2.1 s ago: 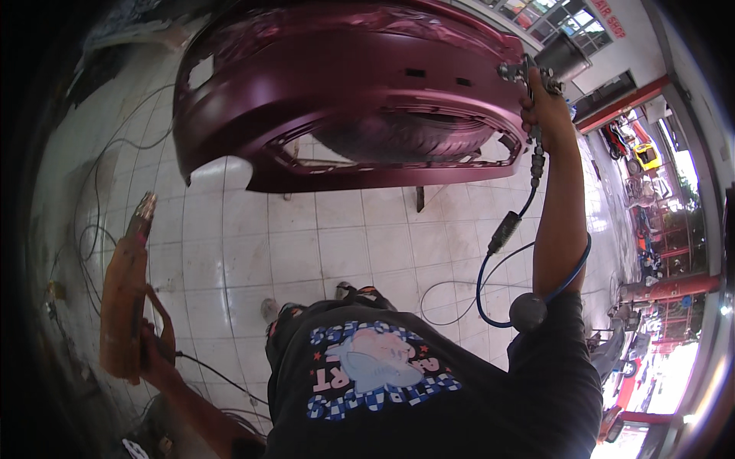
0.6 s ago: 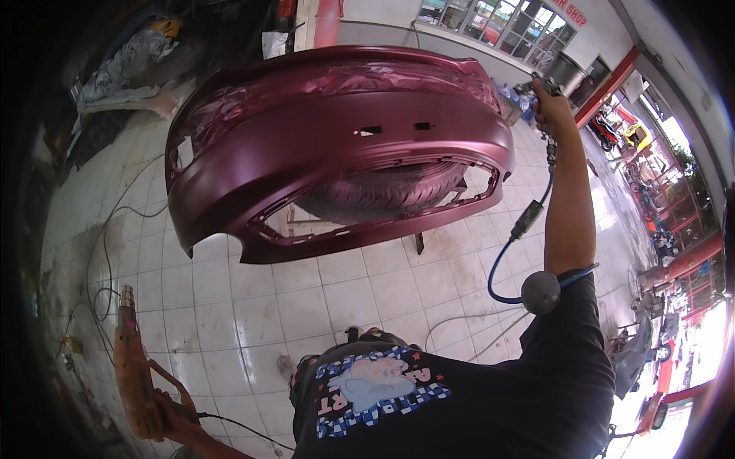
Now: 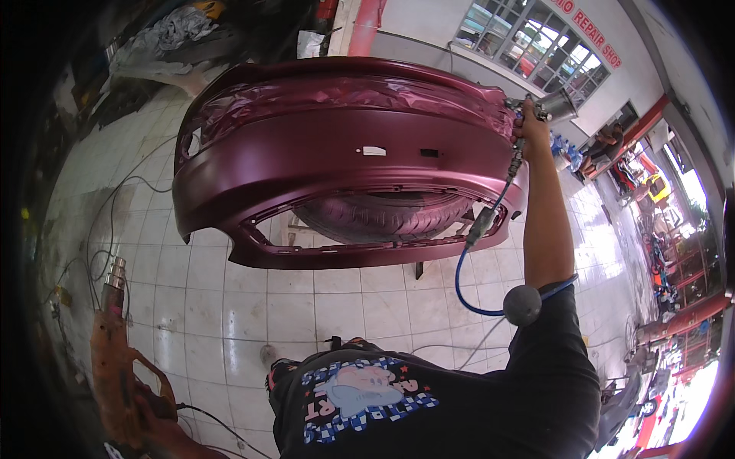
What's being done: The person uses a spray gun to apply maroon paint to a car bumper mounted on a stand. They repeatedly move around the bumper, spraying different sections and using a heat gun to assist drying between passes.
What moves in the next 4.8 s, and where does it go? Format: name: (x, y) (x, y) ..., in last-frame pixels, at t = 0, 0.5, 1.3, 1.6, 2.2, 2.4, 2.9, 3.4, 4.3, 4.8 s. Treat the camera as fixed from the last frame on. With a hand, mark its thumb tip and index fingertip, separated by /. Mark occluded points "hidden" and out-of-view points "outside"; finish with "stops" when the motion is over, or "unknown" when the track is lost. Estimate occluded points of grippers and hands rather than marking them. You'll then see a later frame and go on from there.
silver paint spray gun with cup and air hose: (535, 108) (377, 47) (503, 46) (555, 95) (557, 98) (509, 49) (241, 14) (196, 35) (128, 144) (138, 97)
orange corded heat gun: (115, 361) (133, 347) (121, 335) (129, 352) (115, 333) (111, 322) (93, 330) (89, 325) (97, 333) (101, 329)
left hand: (139, 392)/(135, 383) (146, 382)/(141, 373) (140, 367)/(136, 359) (149, 380)/(148, 371) (135, 362)/(129, 359) (125, 346)/(119, 343) (97, 348)/(99, 346) (93, 338)/(98, 337) (97, 343)/(102, 348) (98, 336)/(104, 341)
right hand: (527, 98)/(521, 110) (354, 49)/(361, 66) (480, 43)/(487, 60) (549, 91)/(548, 102) (547, 90)/(546, 103) (488, 42)/(494, 57) (213, 35)/(246, 37) (175, 59)/(204, 45) (120, 156)/(129, 155) (126, 118)/(139, 105)

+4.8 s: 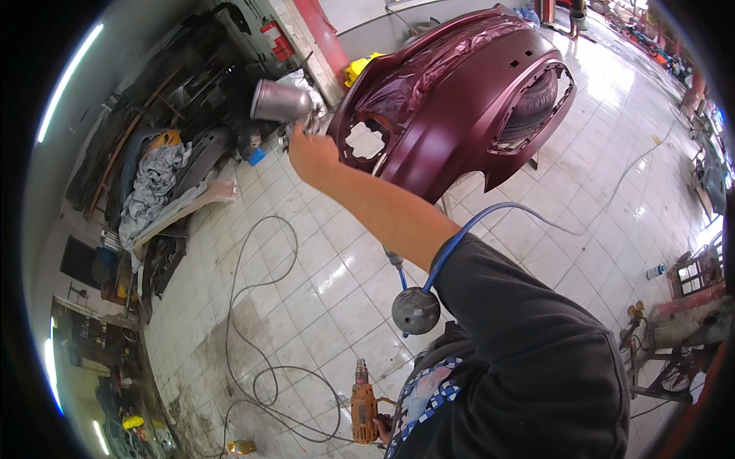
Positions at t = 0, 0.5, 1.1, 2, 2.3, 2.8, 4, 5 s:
silver paint spray gun with cup and air hose: (303, 117) (309, 179) (341, 207) (361, 262) (365, 264) (442, 182) (400, 278) (462, 274)
orange corded heat gun: (364, 409) (363, 405) (369, 406) (364, 408) (364, 409) (370, 384) (402, 405) (426, 385)
left hand: (367, 418)/(376, 416) (371, 412)/(383, 415) (378, 413)/(387, 416) (374, 418)/(382, 419) (373, 419)/(381, 420) (379, 396)/(387, 396) (415, 412)/(418, 409) (443, 390)/(442, 388)
right hand: (299, 144)/(305, 127) (314, 209)/(311, 188) (346, 233)/(345, 221) (377, 279)/(364, 260) (382, 283)/(371, 270) (459, 215)/(450, 188) (413, 288)/(404, 279) (473, 274)/(466, 272)

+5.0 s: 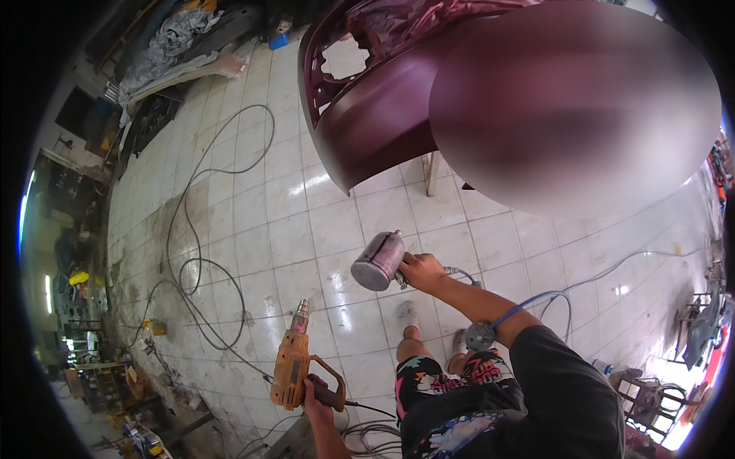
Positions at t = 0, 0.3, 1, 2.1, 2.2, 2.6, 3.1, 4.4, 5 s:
silver paint spray gun with cup and air hose: (390, 265) (389, 261) (669, 176) (673, 162) (672, 157) (660, 157) (653, 160) (654, 77) (633, 74)
orange corded heat gun: (292, 364) (277, 359) (451, 293) (639, 179) (657, 189) (681, 193) (677, 166) (682, 144) (684, 143)
left hand: (305, 379)/(308, 375) (290, 375)/(294, 372) (465, 319)/(454, 315) (656, 240)/(628, 235) (666, 251)/(648, 241) (689, 217)/(678, 214) (686, 184)/(676, 180) (687, 153)/(684, 147) (695, 149)/(696, 149)
right hand: (404, 272)/(396, 265) (409, 270)/(394, 259) (661, 186)/(663, 171) (674, 169)/(669, 162) (672, 162)/(666, 157) (658, 156)/(655, 156) (655, 164)/(649, 161) (657, 82)/(651, 80) (639, 80)/(632, 76)

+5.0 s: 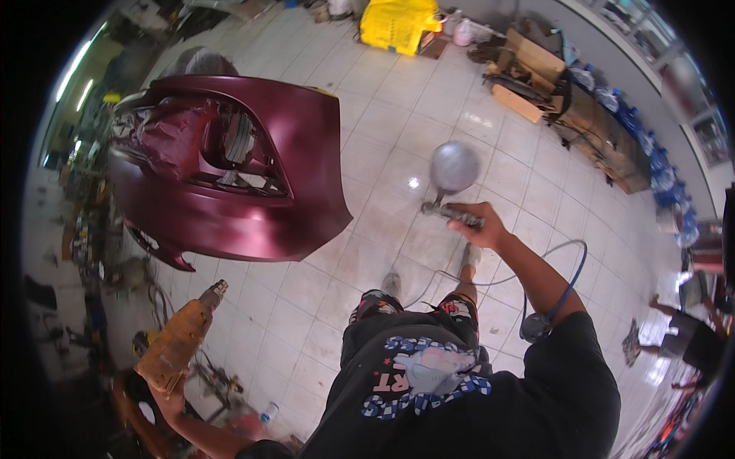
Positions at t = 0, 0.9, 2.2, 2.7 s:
silver paint spray gun with cup and air hose: (450, 202) (393, 28) (233, 11) (175, 4)
orange corded heat gun: (180, 340) (118, 399) (77, 319) (71, 380)
left hand: (181, 370)/(160, 355) (141, 424)/(122, 427) (72, 338)/(60, 353) unknown
right hand: (447, 225)/(447, 206) (407, 36)/(393, 34) outside/(240, 12) (179, 5)/(175, 15)

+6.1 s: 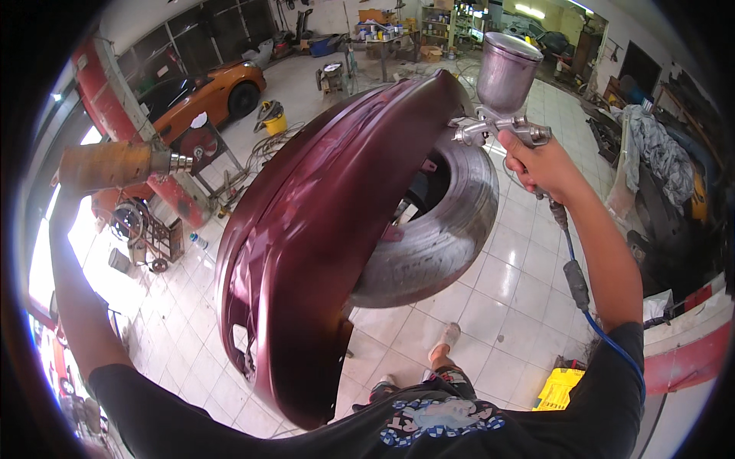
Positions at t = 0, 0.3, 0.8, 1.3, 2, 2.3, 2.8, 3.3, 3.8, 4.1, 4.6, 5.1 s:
silver paint spray gun with cup and air hose: (501, 117) (442, 246) (472, 197) (525, 106) (528, 125) (514, 123) (503, 72) (503, 65) (420, 42) (368, 60) (220, 199) (259, 142)
orange corded heat gun: (115, 165) (109, 178) (106, 174) (121, 131) (150, 83) hidden hidden hidden (166, 123) (149, 149) (123, 236) (126, 226)
left hand: (82, 187)/(83, 168) (79, 204)/(79, 187) (76, 192)/(77, 177) (107, 135)/(107, 121) (144, 87)/(141, 78) unknown
right hand: (496, 132)/(508, 154) (444, 313)/(434, 264) (470, 219)/(483, 237) (518, 107)/(519, 121) (517, 119)/(518, 129) (509, 127)/(513, 137) (502, 75)/(508, 88) (491, 62)/(496, 73) (410, 48)/(422, 57) (361, 69)/(378, 76) (215, 227)/(249, 220) (246, 160)/(289, 160)

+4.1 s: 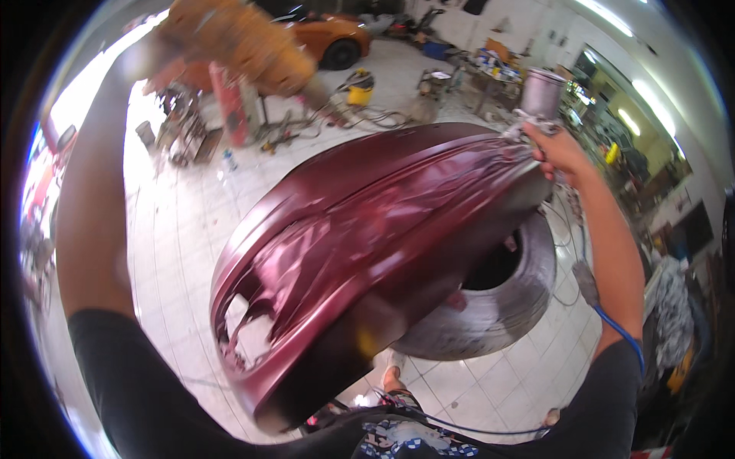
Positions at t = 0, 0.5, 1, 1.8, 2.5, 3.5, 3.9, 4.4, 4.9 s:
silver paint spray gun with cup and air hose: (535, 120) (344, 194) (457, 170) outside (614, 182) (610, 149) (609, 142) (474, 414) outside
orange corded heat gun: (247, 48) (163, 127) (173, 115) (193, 76) (214, 55) (309, 9) (279, 28) (178, 98) (162, 95)
left hand: (178, 54)/(188, 37) (124, 126)/(135, 103) (127, 98)/(139, 80) (146, 78)/(157, 60) (178, 51)/(187, 37) outside (213, 29)/(223, 19) (133, 97)/(143, 80) (130, 100)/(138, 85)
right hand: (525, 125)/(531, 140) (318, 229)/(362, 239) (437, 188)/(465, 211) outside (605, 179)/(598, 199) (597, 139)/(596, 156) (601, 139)/(599, 149) outside/(484, 450) outside

